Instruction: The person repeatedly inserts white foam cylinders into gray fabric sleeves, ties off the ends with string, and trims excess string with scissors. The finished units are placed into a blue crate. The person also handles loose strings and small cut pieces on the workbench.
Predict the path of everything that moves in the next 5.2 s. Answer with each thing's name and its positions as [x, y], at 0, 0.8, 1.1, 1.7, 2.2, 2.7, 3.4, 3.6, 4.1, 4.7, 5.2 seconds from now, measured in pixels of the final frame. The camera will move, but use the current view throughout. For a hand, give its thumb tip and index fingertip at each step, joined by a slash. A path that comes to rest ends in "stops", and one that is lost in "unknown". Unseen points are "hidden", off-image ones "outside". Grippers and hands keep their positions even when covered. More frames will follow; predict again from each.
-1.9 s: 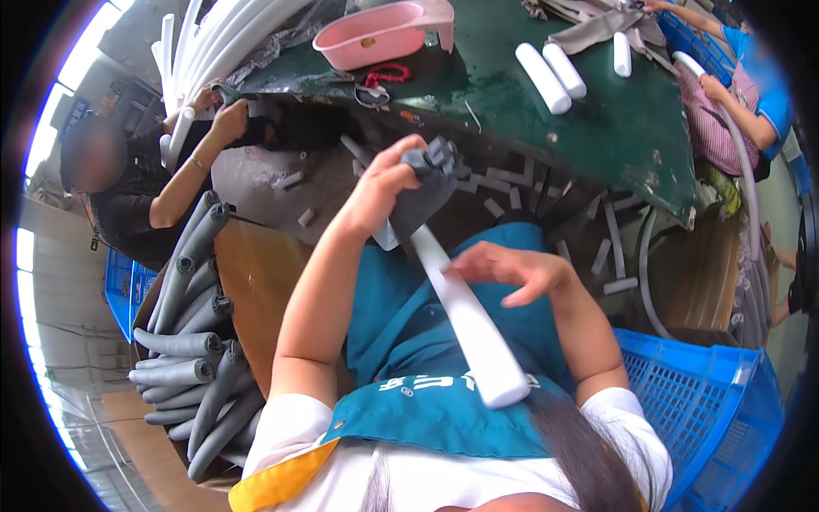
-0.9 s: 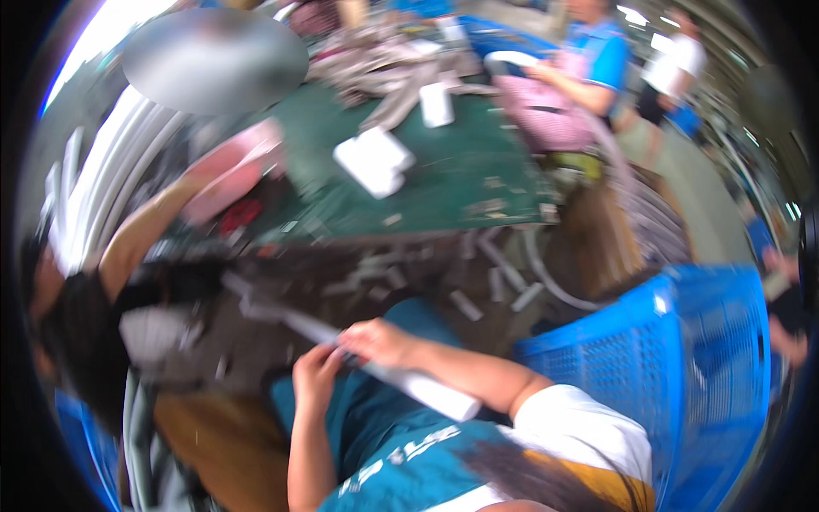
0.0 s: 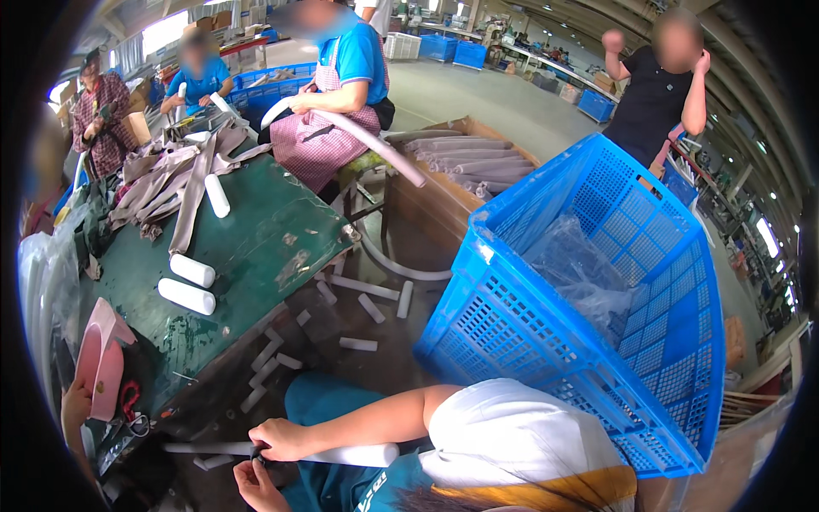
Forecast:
gray fabric sleeve: [257, 453] [266, 458] [267, 464] [267, 470] [261, 473] [274, 475] [274, 471] [281, 465] [278, 453] [271, 459] [260, 478]
left hand: [255, 458]/[254, 462] [265, 465]/[263, 459] [271, 466]/[269, 467] [270, 476]/[265, 479] [267, 478]/[267, 489] [277, 471]/[271, 474] [287, 473]/[271, 464] [291, 466]/[277, 464] [284, 459]/[273, 463] [270, 469]/[279, 475] [240, 477]/[225, 463]
right hand: [265, 453]/[266, 445] [271, 455]/[266, 443] [276, 463]/[269, 452] [275, 470]/[274, 467] [274, 471]/[266, 463] [272, 467]/[262, 460] [278, 463]/[269, 456] [281, 464]/[271, 456] [281, 452]/[279, 447] [274, 444]/[271, 441] [275, 467]/[269, 457]

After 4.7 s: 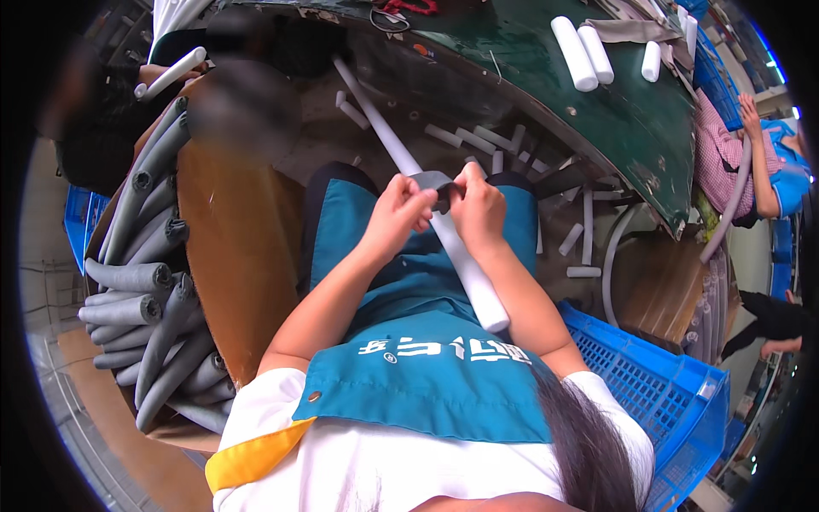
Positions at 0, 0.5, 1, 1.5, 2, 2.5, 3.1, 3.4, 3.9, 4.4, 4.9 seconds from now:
gray fabric sleeve: [435, 187] [409, 179] [403, 183] [372, 188] [351, 140] [348, 108] [344, 111] [324, 112] [332, 119] [341, 116] [288, 115]
long white foam cylinder: [445, 230] [445, 230] [445, 230] [445, 230] [413, 251] [416, 185] [377, 205] [372, 174] [386, 171] [411, 196] [373, 185]
left hand: [425, 188]/[419, 199] [408, 157]/[407, 132] [427, 172]/[418, 155] [376, 161]/[377, 153] [335, 111]/[348, 105] [318, 81]/[322, 69] [321, 85]/[325, 55] [296, 86]/[300, 59] [313, 93]/[308, 56] [378, 128]/[393, 75] [341, 114]/[359, 93]
right hand: [453, 185]/[458, 182] [432, 194]/[444, 186] [436, 195]/[436, 188] [473, 211]/[470, 196] [467, 306]/[438, 284] [459, 227]/[484, 152] [404, 245]/[439, 169] [414, 211]/[407, 166] [402, 196]/[383, 154] [413, 200]/[441, 165] [418, 219]/[430, 193]

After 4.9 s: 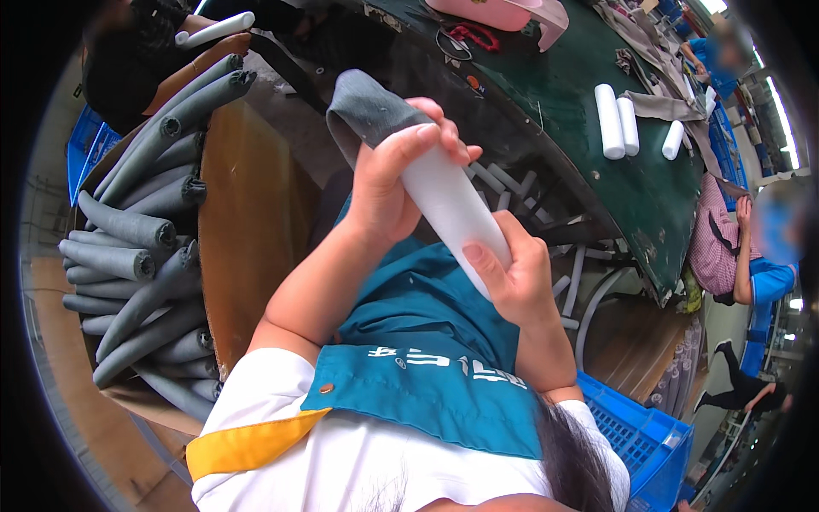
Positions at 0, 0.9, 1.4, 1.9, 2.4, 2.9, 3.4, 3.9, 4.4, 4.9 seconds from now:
gray fabric sleeve: [371, 113] [420, 163] [411, 141] [374, 125] [396, 132] [419, 147] [429, 145] [429, 171] [397, 161] [400, 172]
long white foam cylinder: [454, 211] [439, 206] [442, 194] [446, 186] [463, 206] [489, 233] [509, 259] [506, 272] [490, 276] [484, 277]
left hand: [429, 132]/[442, 115] [429, 148]/[444, 152] [435, 136]/[445, 125] [356, 76]/[380, 68] [404, 92]/[420, 88] [411, 97]/[423, 90] [424, 96]/[440, 93] [407, 102]/[427, 107] [384, 100]/[406, 105] [382, 95]/[408, 104]
right hand: [465, 249]/[472, 225] [460, 239]/[475, 249] [446, 230]/[463, 217] [461, 264]/[478, 234] [449, 248]/[461, 237] [456, 247]/[463, 235] [470, 257]/[477, 217] [466, 264]/[469, 236] [456, 270]/[462, 241] [452, 271]/[458, 244]

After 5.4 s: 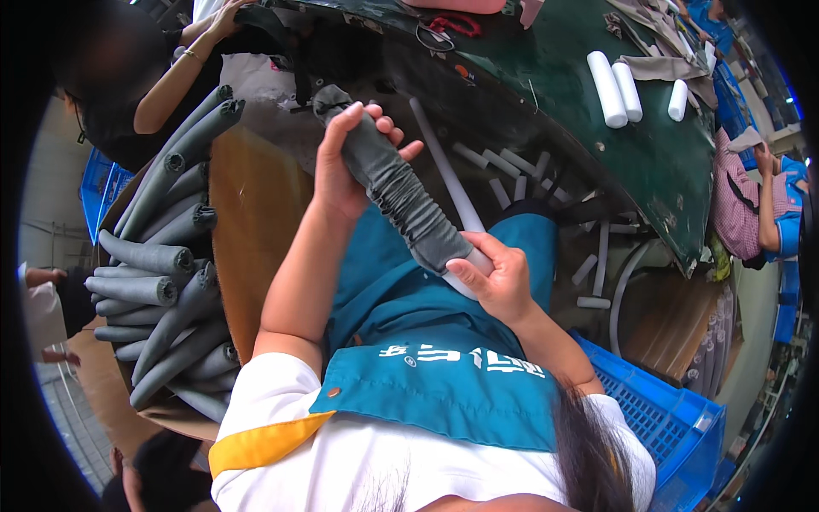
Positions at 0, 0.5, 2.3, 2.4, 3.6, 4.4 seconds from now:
gray fabric sleeve: [394, 183] [397, 200] [368, 170] [359, 172] [474, 217] [485, 229]
long white foam cylinder: [468, 271] [462, 279] [472, 198] [473, 203] [450, 161] [438, 172]
left hand: [354, 108]/[375, 111] [379, 144]/[395, 146] [292, 76]/[314, 75] [268, 80]/[296, 78] [465, 224]/[466, 201] [471, 241]/[477, 216]
right hand: [449, 265]/[455, 239] [444, 278]/[444, 237] [429, 271]/[455, 231] [432, 270]/[455, 232] [530, 243]/[534, 234] [532, 246]/[530, 237]

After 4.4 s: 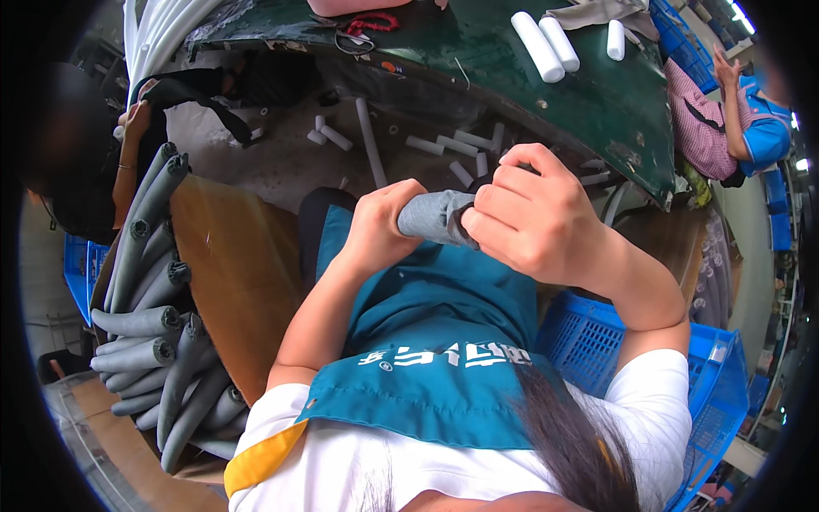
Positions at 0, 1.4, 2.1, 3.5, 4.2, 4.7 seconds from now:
gray fabric sleeve: [438, 216] [508, 241] [466, 239] [254, 169] [446, 188] [435, 219]
long white foam cylinder: [377, 173] [380, 241] [374, 243] [413, 165] [484, 124] [517, 152]
left hand: [432, 230]/[430, 205] [504, 239]/[502, 224] [472, 247]/[463, 232] [225, 157]/[243, 150] [391, 243]/[385, 224] [414, 272]/[401, 255]
right hand: [485, 222]/[479, 213] [534, 244]/[553, 262] [486, 250]/[502, 237] [374, 203]/[366, 121] [504, 165]/[506, 139] [458, 162]/[458, 166]

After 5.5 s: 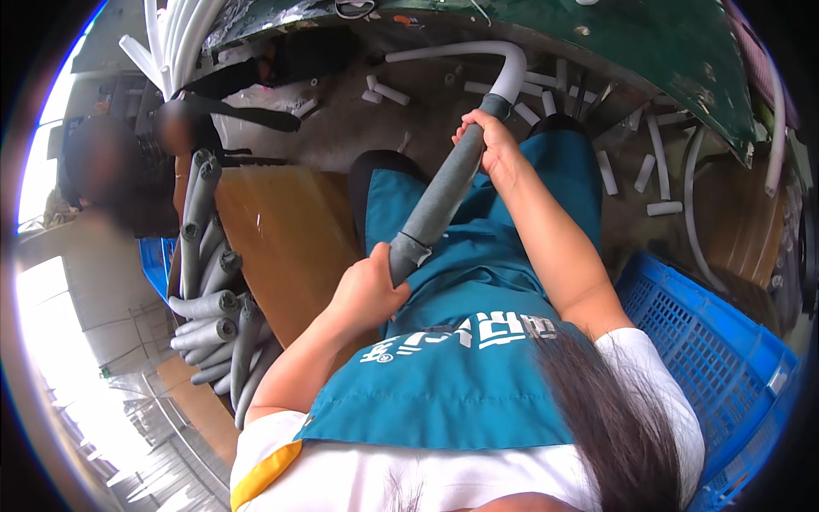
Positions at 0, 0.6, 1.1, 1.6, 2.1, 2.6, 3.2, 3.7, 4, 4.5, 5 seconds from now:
gray fabric sleeve: [444, 192] [428, 182] [224, 219] [270, 124] [246, 139] [219, 115] [280, 159] [259, 173] [265, 162] [222, 88] [277, 20]
long white foam cylinder: [509, 79] [490, 79] [425, 243] [429, 248] [458, 273] [410, 271] [448, 276] [457, 283] [461, 280] [438, 237] [450, 226]
left hand: [402, 286]/[392, 263] [369, 258]/[360, 238] [131, 249]/[93, 226] [179, 37]/[188, 50] [130, 68]/[135, 72] [130, 28]/[145, 29] [140, 74]/[150, 78] [118, 91]/[122, 94] [119, 86]/[125, 88] [200, 49]/[210, 51] [383, 108]/[386, 99]
right hand: [463, 113]/[464, 117] [457, 104]/[464, 112] [326, 272]/[315, 235] [311, 209]/[317, 187] [355, 289]/[354, 247] [326, 249]/[322, 195] [366, 286]/[368, 250] [364, 296]/[365, 269] [385, 299]/[373, 266] [372, 201]/[377, 183] [388, 172]/[395, 155]

